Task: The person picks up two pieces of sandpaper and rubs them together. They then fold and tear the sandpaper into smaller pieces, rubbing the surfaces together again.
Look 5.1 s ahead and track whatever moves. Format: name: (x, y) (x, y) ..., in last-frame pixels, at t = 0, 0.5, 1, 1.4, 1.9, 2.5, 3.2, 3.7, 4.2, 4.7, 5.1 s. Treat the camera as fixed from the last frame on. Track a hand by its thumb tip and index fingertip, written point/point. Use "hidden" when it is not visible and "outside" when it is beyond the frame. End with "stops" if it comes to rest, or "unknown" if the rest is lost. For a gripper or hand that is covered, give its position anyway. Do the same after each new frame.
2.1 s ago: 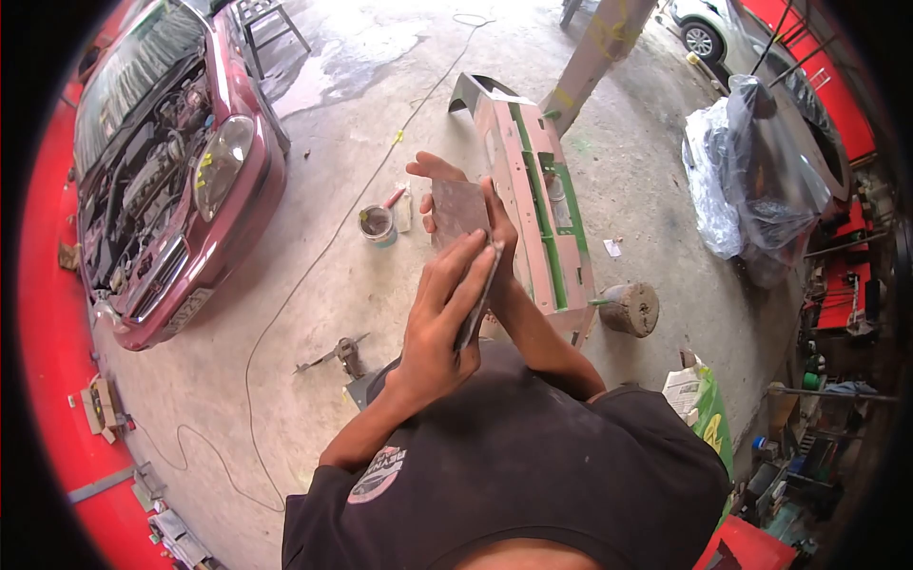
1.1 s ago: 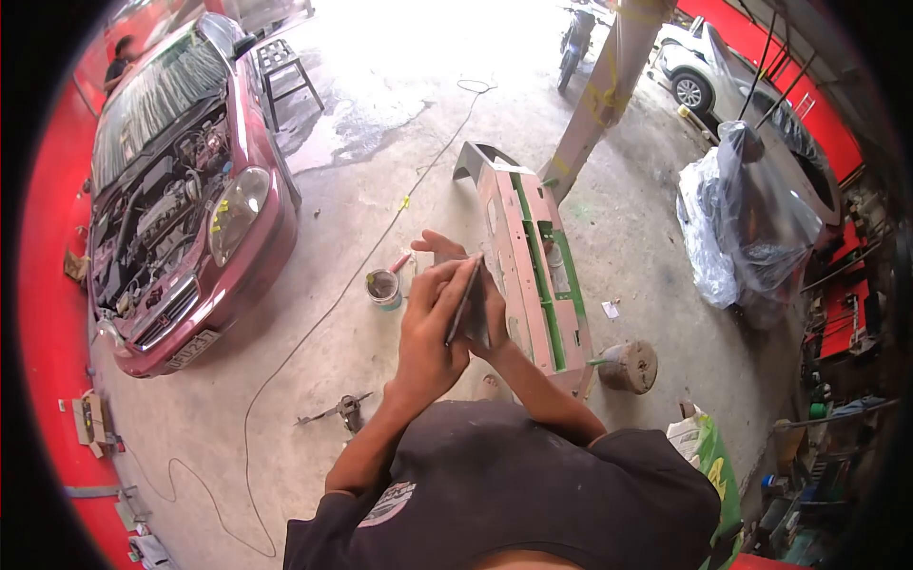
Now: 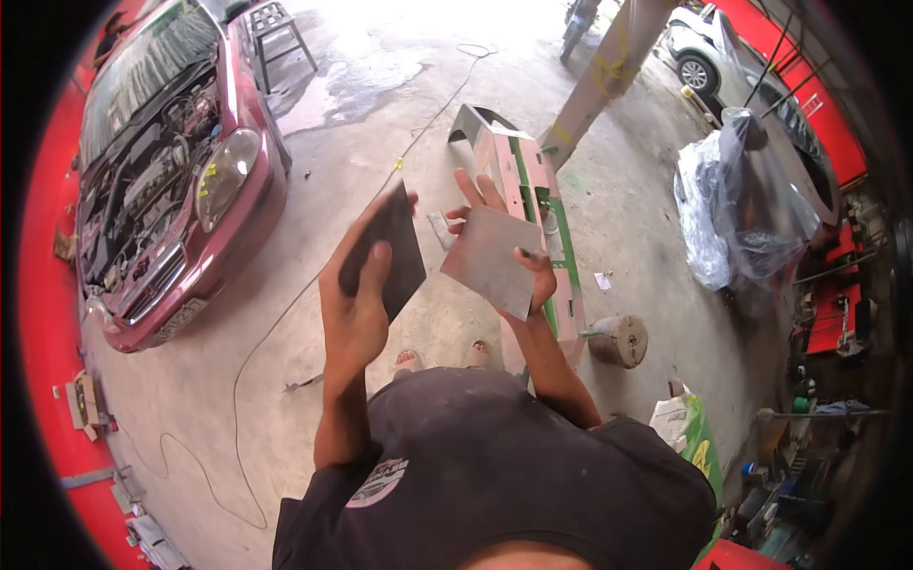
dark gray rectangular sheet: (389, 254) (504, 317) (473, 290) (449, 268) (429, 279) (409, 290) (420, 302) (402, 309) (431, 325) (424, 333) (421, 339)
light gray rectangular sheet: (492, 259) (493, 234) (491, 229) (492, 243) (499, 245) (482, 268) (463, 272) (481, 256) (485, 284) (487, 311) (482, 325)
left hand: (391, 242)/(404, 199) (481, 337)/(506, 286) (460, 311)/(476, 254) (446, 290)/(456, 238) (435, 273)/(443, 236) (391, 254)/(403, 251) (407, 269)/(414, 266) (395, 284)/(396, 279) (424, 293)/(432, 294) (424, 306)/(428, 311) (422, 314)/(428, 317)
right hand: (518, 256)/(482, 174) (531, 217)/(479, 159) (529, 218)/(480, 160) (538, 225)/(477, 163) (549, 217)/(492, 166) (495, 259)/(471, 219) (467, 271)/(481, 296) (499, 251)/(493, 262) (521, 257)/(455, 231) (477, 256)/(464, 238) (461, 297)/(446, 288)

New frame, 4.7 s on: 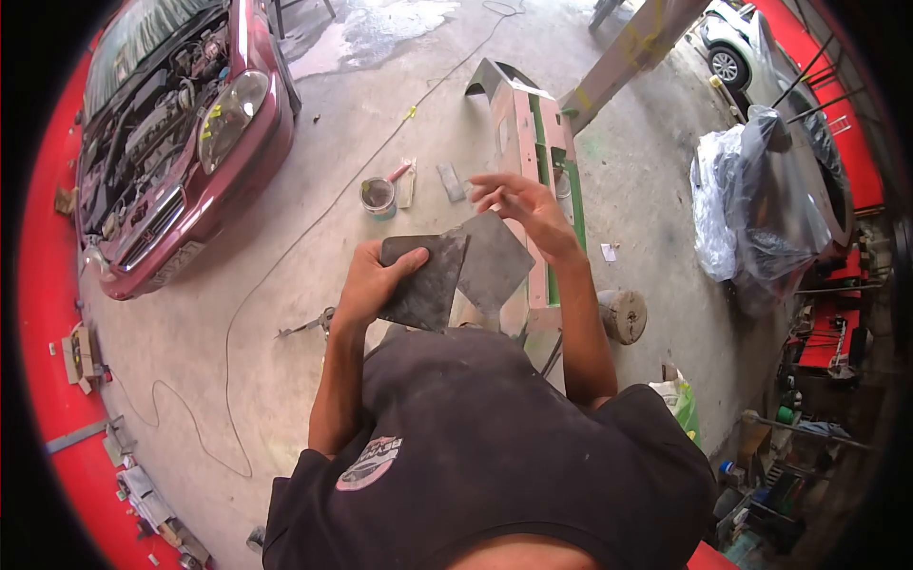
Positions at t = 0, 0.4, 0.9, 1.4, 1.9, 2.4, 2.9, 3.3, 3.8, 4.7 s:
dark gray rectangular sheet: (422, 281) (419, 287) (409, 286) (404, 280) (381, 232) (433, 194) (430, 186) (448, 218) (443, 250) (498, 327)
light gray rectangular sheet: (494, 262) (486, 277) (470, 270) (458, 261) (477, 281) (447, 269) (429, 264) (361, 236) (326, 209) (432, 352)
left hand: (424, 251)/(429, 257) (422, 260)/(428, 264) (411, 266)/(416, 261) (401, 256)/(406, 252) (341, 213)/(359, 203) (348, 215)/(360, 217) (387, 228)/(382, 226) (354, 237)/(348, 221) (308, 201)/(319, 198) (399, 351)/(431, 310)
right hand: (489, 200)/(475, 181) (466, 245)/(451, 234) (446, 225)/(448, 229) (456, 207)/(446, 219) (459, 220)/(448, 228) (461, 196)/(464, 235) (442, 193)/(456, 226) (469, 199)/(483, 232) (457, 236)/(449, 215) (464, 264)/(453, 271)

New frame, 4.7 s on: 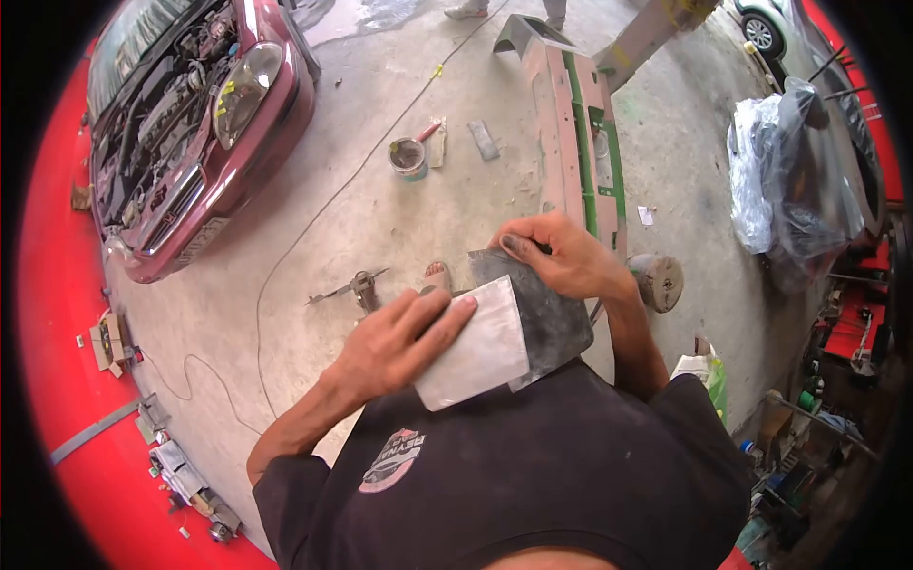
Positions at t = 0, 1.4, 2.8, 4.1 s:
dark gray rectangular sheet: (542, 313) (575, 297) (508, 224) (473, 200)
light gray rectangular sheet: (471, 343) (455, 261) (463, 257) (491, 268)
left hand: (434, 340)/(470, 298) (455, 280)/(470, 253) (458, 221)/(458, 218) (493, 245)/(493, 234)
right hand: (506, 243)/(493, 250) (568, 244)/(572, 242) (548, 164)/(454, 184) (547, 143)/(446, 152)

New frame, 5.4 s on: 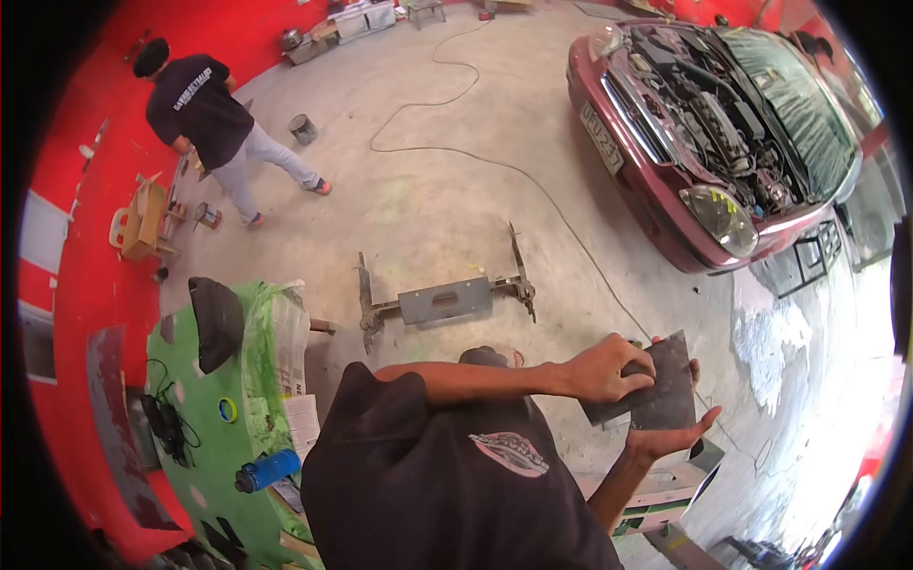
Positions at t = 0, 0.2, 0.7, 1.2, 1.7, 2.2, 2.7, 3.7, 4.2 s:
dark gray rectangular sheet: (666, 385) (663, 383) (663, 369) (654, 391) (664, 416) (659, 429) (683, 451) (702, 466) (710, 452)
light gray rectangular sheet: (613, 399) (613, 407) (622, 409) (614, 404) (629, 407) (644, 401) (668, 416) (680, 489) (685, 486)
left hand: (646, 393)/(649, 385) (646, 399)/(649, 391) (654, 392)/(659, 385) (652, 388)/(655, 380) (665, 401)/(669, 395) (673, 399)/(676, 393) (690, 418)/(693, 413) (693, 490)/(698, 485) (697, 485)/(703, 486)
right hand: (719, 401)/(693, 357) (717, 404)/(690, 358) (723, 396)/(685, 335) (720, 404)/(674, 335) (719, 414)/(670, 345) (722, 433)/(685, 361) (732, 469)/(704, 380) (704, 530)/(701, 444) (699, 532)/(687, 445)

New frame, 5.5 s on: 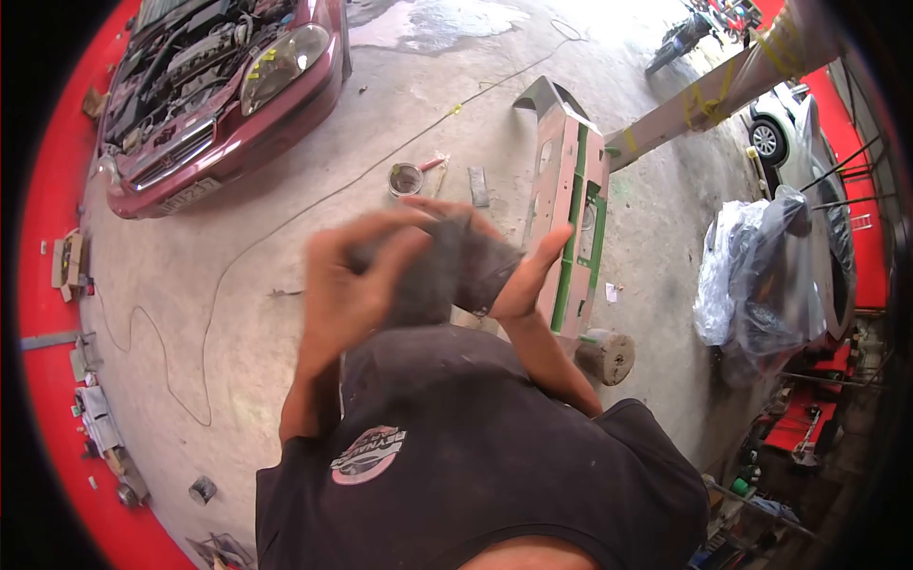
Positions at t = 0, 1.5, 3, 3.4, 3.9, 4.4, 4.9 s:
dark gray rectangular sheet: (482, 265) (533, 245) (516, 229) (524, 221) (525, 229) (510, 236) (557, 224)
light gray rectangular sheet: (414, 274) (414, 337) (457, 260) (415, 243) (445, 240) (440, 238) hidden
left hand: (417, 237)/(420, 224) (421, 328)/(438, 306) (460, 235)/(482, 220) (421, 221)/(435, 201) (448, 213)/(445, 197) (445, 231)/(456, 202) (387, 274)/(392, 267)
right hand: (578, 218)/(444, 235) (613, 207)/(560, 216) (514, 230)/(476, 212) (557, 218)/(491, 182) (578, 214)/(513, 187) (589, 217)/(503, 184) (612, 203)/(556, 180)

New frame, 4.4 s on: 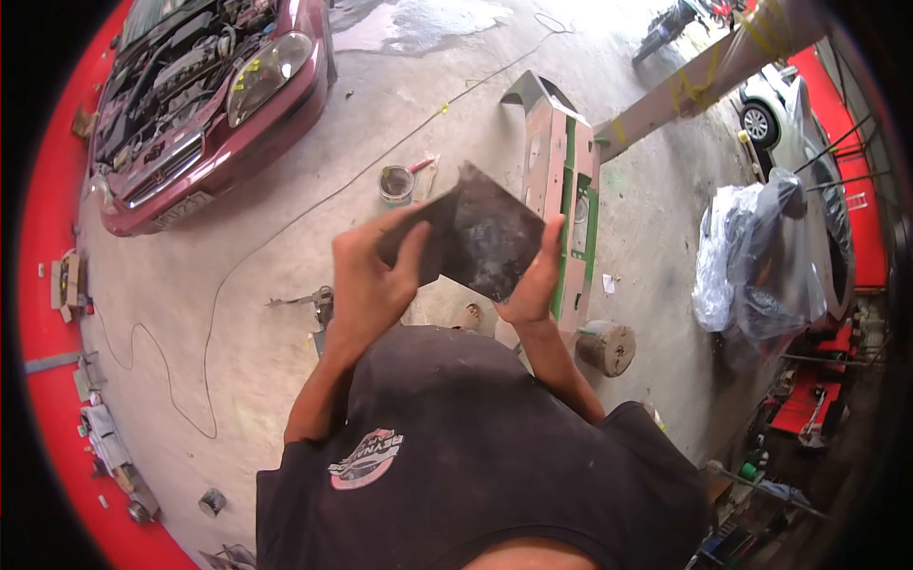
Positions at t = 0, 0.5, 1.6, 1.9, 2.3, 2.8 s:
dark gray rectangular sheet: (494, 235) (543, 220) (491, 241) (428, 209) (447, 223) (517, 193)
left hand: (426, 235)/(434, 205) (379, 278)/(383, 271) (360, 318)/(356, 324) (348, 332)/(342, 344) (369, 353)/(377, 366) (368, 335)/(380, 341)
right hand: (573, 211)/(483, 183) (597, 196)/(539, 175) (527, 211)/(493, 195) (451, 169)/(417, 170) (466, 182)/(429, 182) (540, 161)/(503, 160)

